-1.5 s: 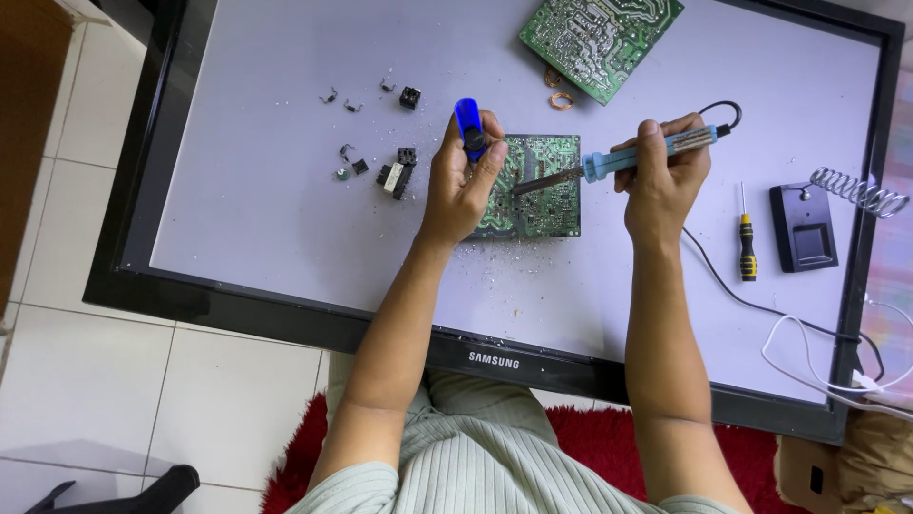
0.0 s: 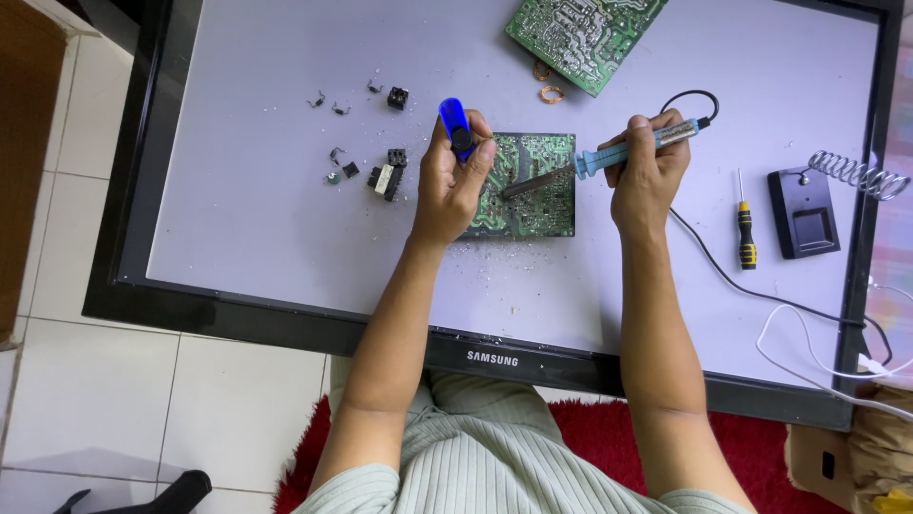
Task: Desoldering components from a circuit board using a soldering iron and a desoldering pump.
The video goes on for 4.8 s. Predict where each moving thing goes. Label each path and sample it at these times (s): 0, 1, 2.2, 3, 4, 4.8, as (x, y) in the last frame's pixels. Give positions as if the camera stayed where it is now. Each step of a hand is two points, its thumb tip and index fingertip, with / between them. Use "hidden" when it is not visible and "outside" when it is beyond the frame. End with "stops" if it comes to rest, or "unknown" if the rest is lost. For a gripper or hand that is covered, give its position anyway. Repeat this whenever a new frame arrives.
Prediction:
light blue soldering iron: (602, 158) (602, 160) (603, 160) (602, 162) (583, 169) (624, 171)
blue desoldering pump: (458, 133) (456, 133) (452, 129) (453, 128) (448, 124) (498, 140)
left hand: (492, 147)/(492, 138) (489, 147)/(490, 139) (484, 141)/(484, 135) (484, 142)/(483, 135) (486, 140)/(476, 119) (519, 158)/(521, 148)
right hand: (639, 117)/(637, 131) (639, 121)/(641, 126) (626, 132)/(654, 121) (625, 138)/(654, 126) (577, 151)/(605, 150) (653, 141)/(670, 148)

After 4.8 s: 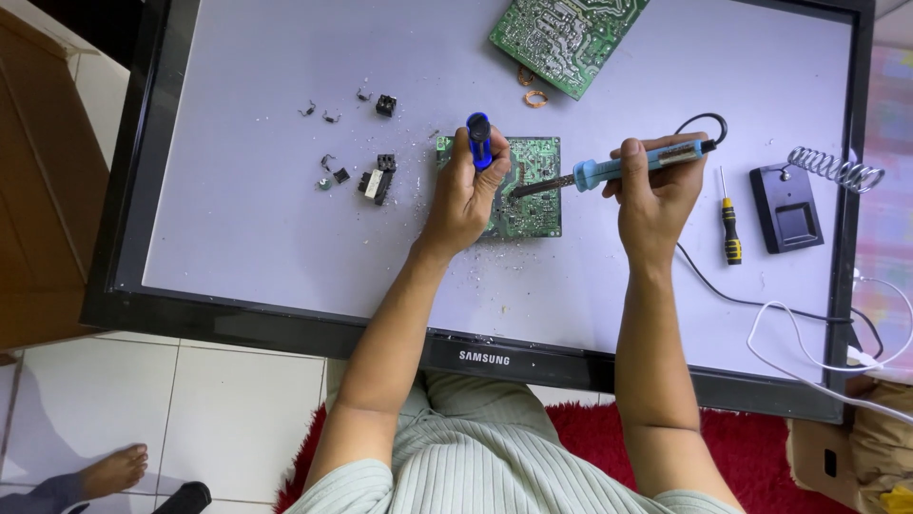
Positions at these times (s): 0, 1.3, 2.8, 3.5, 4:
blue desoldering pump: (481, 143) (467, 140) (434, 130) stops
left hand: (502, 159)/(503, 150) (472, 148)/(499, 155) (463, 134)/(463, 121) stops
right hand: (630, 140)/(647, 147) (636, 145)/(655, 144) (623, 149)/(640, 149) (635, 150)/(647, 153) (620, 165)/(643, 156)

